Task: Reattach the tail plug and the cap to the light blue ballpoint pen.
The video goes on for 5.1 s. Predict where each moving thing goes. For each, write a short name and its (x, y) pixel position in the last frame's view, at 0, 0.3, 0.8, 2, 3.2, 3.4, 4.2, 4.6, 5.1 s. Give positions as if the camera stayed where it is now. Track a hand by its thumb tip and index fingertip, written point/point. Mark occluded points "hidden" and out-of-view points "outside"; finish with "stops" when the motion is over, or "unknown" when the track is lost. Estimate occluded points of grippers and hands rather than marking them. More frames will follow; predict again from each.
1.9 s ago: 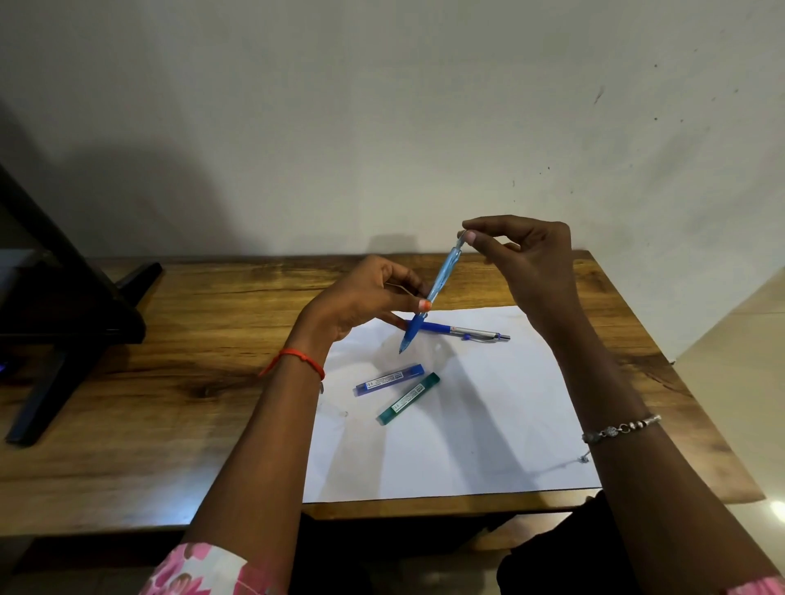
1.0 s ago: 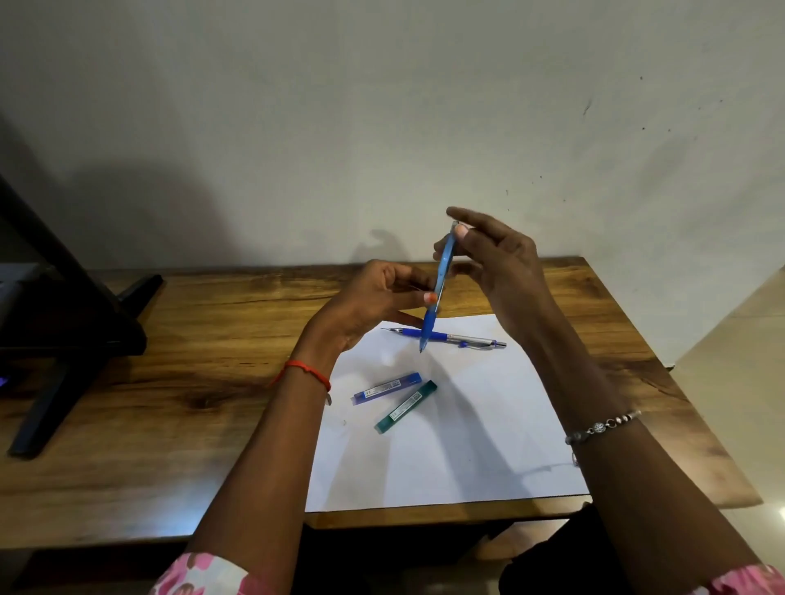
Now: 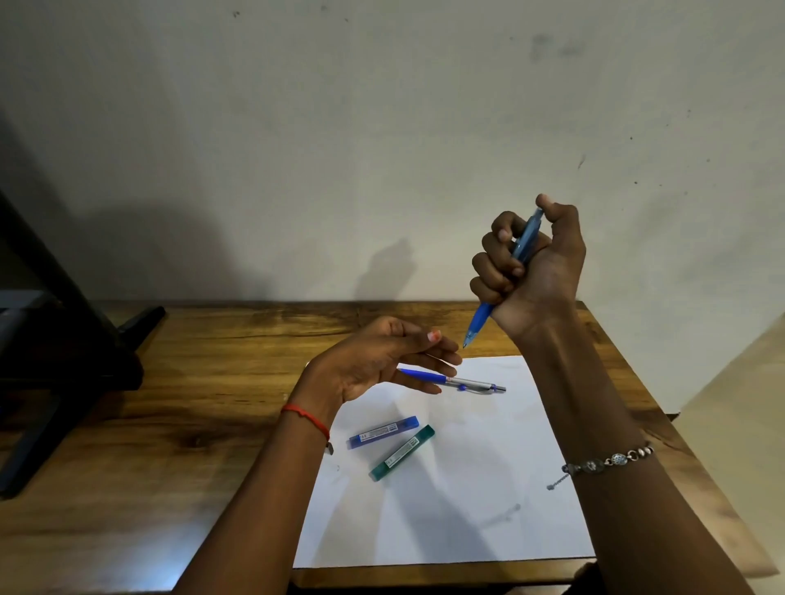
left hand: (440, 335)/(459, 350) (443, 342)/(461, 353) (448, 347)/(465, 355) (444, 362)/(468, 356) stops
right hand: (534, 201)/(510, 244) (536, 201)/(507, 239) (540, 200)/(503, 237) (541, 201)/(505, 236) (543, 200)/(505, 237) (540, 202)/(509, 239) (539, 208)/(504, 242) (537, 209)/(503, 242) (552, 215)/(515, 239)

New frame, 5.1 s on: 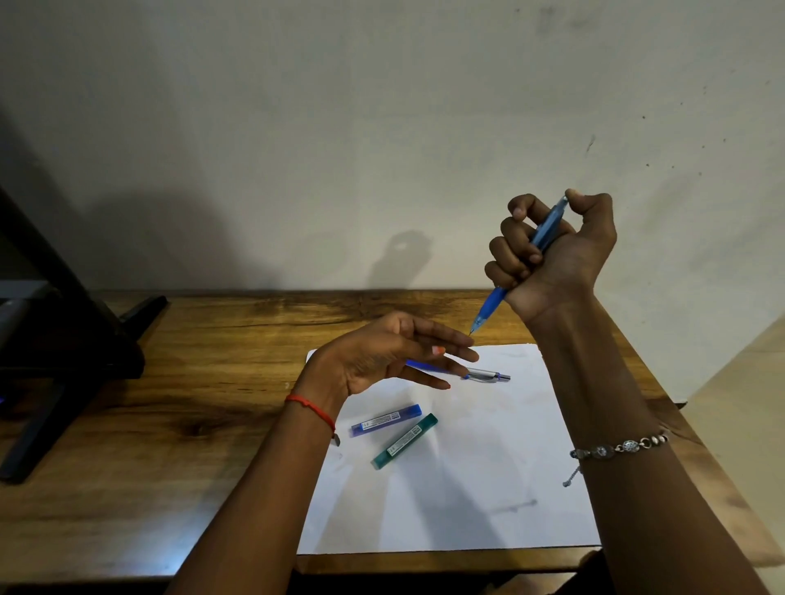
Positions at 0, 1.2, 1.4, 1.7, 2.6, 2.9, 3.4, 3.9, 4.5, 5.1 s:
light blue ballpoint pen: (519, 265) (532, 267) (532, 268) (534, 275) (460, 321) (459, 370) (450, 372) (499, 305) (517, 302) (520, 300)
left hand: (445, 353)/(472, 344) (440, 341)/(473, 326) (440, 343)/(472, 328) (440, 333)/(472, 316) (390, 326)/(393, 330) (380, 352)/(379, 359) (382, 361)/(381, 368) (422, 347)/(435, 351) (446, 360)/(465, 364) (448, 348)/(468, 357)
right hand: (560, 196)/(522, 221) (587, 211)/(551, 234) (587, 209)/(552, 232) (591, 232)/(562, 242) (483, 334)/(474, 324) (481, 369)/(474, 356) (473, 365)/(465, 360) (528, 245)/(498, 273) (567, 245)/(538, 290) (571, 249)/(536, 285)

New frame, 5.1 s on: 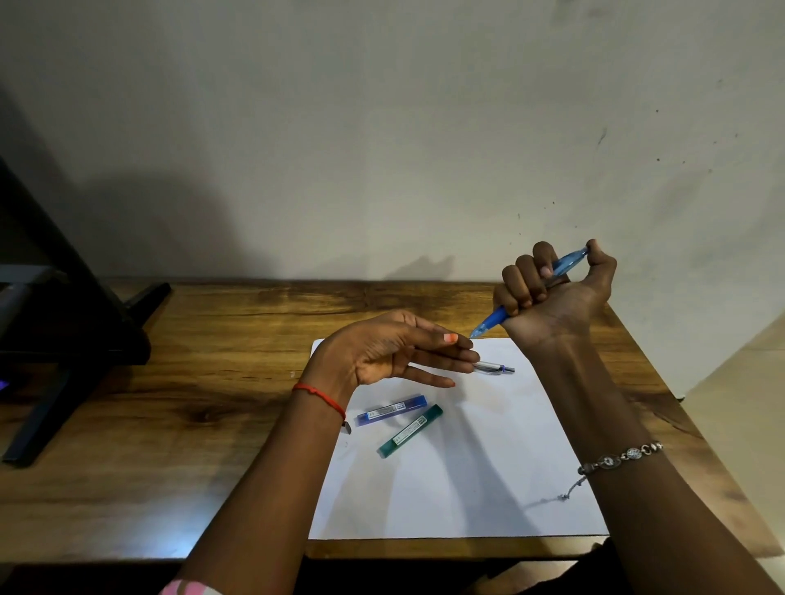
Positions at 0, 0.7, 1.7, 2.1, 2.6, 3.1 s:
light blue ballpoint pen: (529, 293) (472, 303) (453, 372) stops
left hand: (456, 340)/(475, 349) (423, 329)/(432, 333) (385, 335)/(385, 356) stops
right hand: (581, 243)/(546, 279) (518, 264)/(499, 273) (473, 377)/(467, 360) (467, 378)/(464, 361) (464, 376)/(462, 362) (463, 366)/(460, 357)

